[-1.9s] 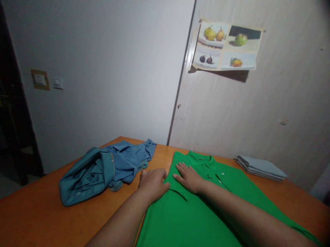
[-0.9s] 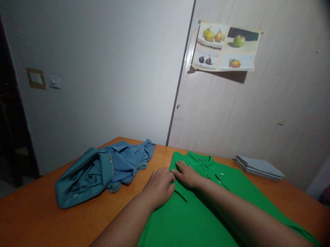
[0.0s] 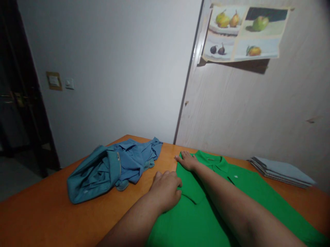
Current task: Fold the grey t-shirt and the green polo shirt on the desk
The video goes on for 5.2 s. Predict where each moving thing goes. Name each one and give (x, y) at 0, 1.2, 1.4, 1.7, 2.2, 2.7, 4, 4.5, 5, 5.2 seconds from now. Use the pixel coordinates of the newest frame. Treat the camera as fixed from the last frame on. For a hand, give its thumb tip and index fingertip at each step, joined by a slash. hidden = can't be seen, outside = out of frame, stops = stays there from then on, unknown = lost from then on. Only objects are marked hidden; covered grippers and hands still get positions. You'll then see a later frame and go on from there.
green polo shirt: (222, 214) (232, 246) outside outside (231, 242) (233, 245) (233, 245) (227, 237) stops
left hand: (180, 192)/(182, 190) (171, 175)/(173, 173) (171, 179)/(172, 178) (167, 177)/(168, 178) (168, 183)/(170, 182) (168, 183)/(169, 182) (168, 184)/(169, 186) (179, 190)/(179, 194) (182, 191)/(179, 190) (182, 191)/(179, 189)
right hand: (175, 157)/(181, 152) (177, 196)/(175, 178) (177, 200)/(175, 180) (181, 187)/(181, 187) (181, 185)/(180, 181) (181, 185)/(177, 180) (199, 204)/(202, 214) (190, 196)/(189, 197) (207, 166)/(210, 167) (217, 163)/(221, 166)

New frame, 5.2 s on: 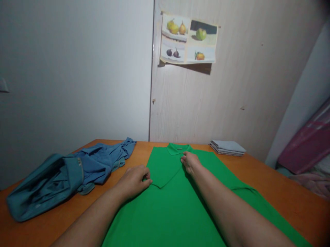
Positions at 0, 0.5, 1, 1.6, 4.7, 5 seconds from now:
left hand: (150, 182)/(148, 181) (156, 187)/(162, 187) (157, 190)/(162, 189) (150, 183)/(154, 180) (152, 184)/(155, 181) (152, 182)/(157, 179)
right hand: (183, 152)/(185, 153) (180, 154)/(181, 154) (178, 153)/(179, 153) (161, 173)/(158, 172) (159, 157)/(158, 150) (157, 156)/(155, 151)

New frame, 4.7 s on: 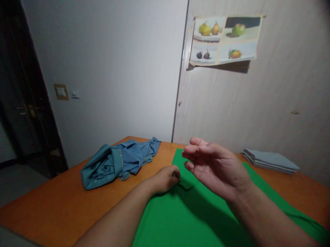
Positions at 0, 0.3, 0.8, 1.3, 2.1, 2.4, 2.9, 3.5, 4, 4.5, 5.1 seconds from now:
left hand: (178, 183)/(181, 181) (178, 181)/(182, 179) (180, 181)/(185, 177) (178, 182)/(184, 182) (179, 182)/(184, 181) (176, 184)/(184, 181) (178, 183)/(184, 181) (168, 167)/(170, 168) (164, 176)/(168, 172) stops
right hand: (188, 157)/(186, 150) (185, 156)/(184, 151) (174, 167)/(174, 162) (174, 174)/(167, 170) (172, 177)/(167, 175) (175, 181)/(169, 182) (173, 176)/(174, 175) (190, 158)/(190, 159) (186, 172)/(183, 170) (185, 170)/(183, 171) (183, 168)/(184, 170)

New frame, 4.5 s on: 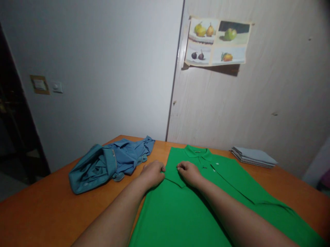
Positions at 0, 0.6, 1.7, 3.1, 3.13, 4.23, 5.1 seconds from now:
green polo shirt: (202, 209) (202, 209) (202, 209) (202, 209) (202, 209) (202, 209) (206, 220)
left hand: (160, 176)/(164, 173) (161, 175)/(164, 172) (169, 172)/(163, 171) (172, 218)/(165, 208) (171, 218)/(165, 210) outside outside
right hand: (179, 169)/(178, 169) (178, 167)/(179, 168) outside/(328, 204) (272, 230)/(268, 213) (274, 232)/(270, 215) outside outside

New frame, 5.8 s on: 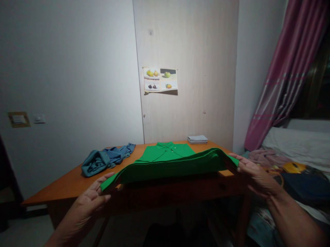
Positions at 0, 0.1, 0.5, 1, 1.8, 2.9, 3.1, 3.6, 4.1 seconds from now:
green polo shirt: (168, 163) (169, 163) (170, 170) (168, 167) (166, 165) (168, 161) stops
left hand: (114, 190)/(115, 174) (114, 189)/(115, 175) (94, 197)/(98, 191) (112, 163)/(110, 164) unknown
right hand: (234, 166)/(228, 156) (234, 166)/(230, 158) (257, 169)/(253, 165) (230, 151)/(230, 149) (196, 138)/(196, 138) (192, 143)/(193, 144) (191, 144)/(192, 144) (180, 142)/(180, 144) (166, 150)/(167, 149)

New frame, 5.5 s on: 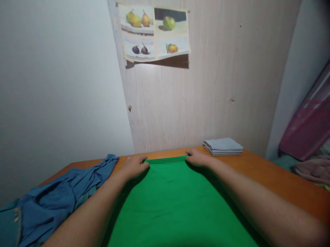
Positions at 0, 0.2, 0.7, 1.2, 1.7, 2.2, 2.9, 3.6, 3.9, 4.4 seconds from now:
left hand: (146, 164)/(144, 167) (147, 166)/(145, 168) (163, 168)/(164, 166) (167, 173)/(160, 165) (163, 173)/(154, 163) (159, 172)/(150, 163) (151, 184)/(151, 183) (147, 221)/(140, 196) (124, 229)/(120, 203) (175, 238)/(172, 212)
right hand: (188, 160)/(187, 161) (188, 161)/(186, 161) (172, 162)/(171, 161) (169, 172)/(171, 163) (184, 170)/(188, 160) (196, 165)/(201, 158) (180, 173)/(182, 165) (210, 197)/(212, 179) (231, 192)/(233, 181) (178, 225)/(180, 201)

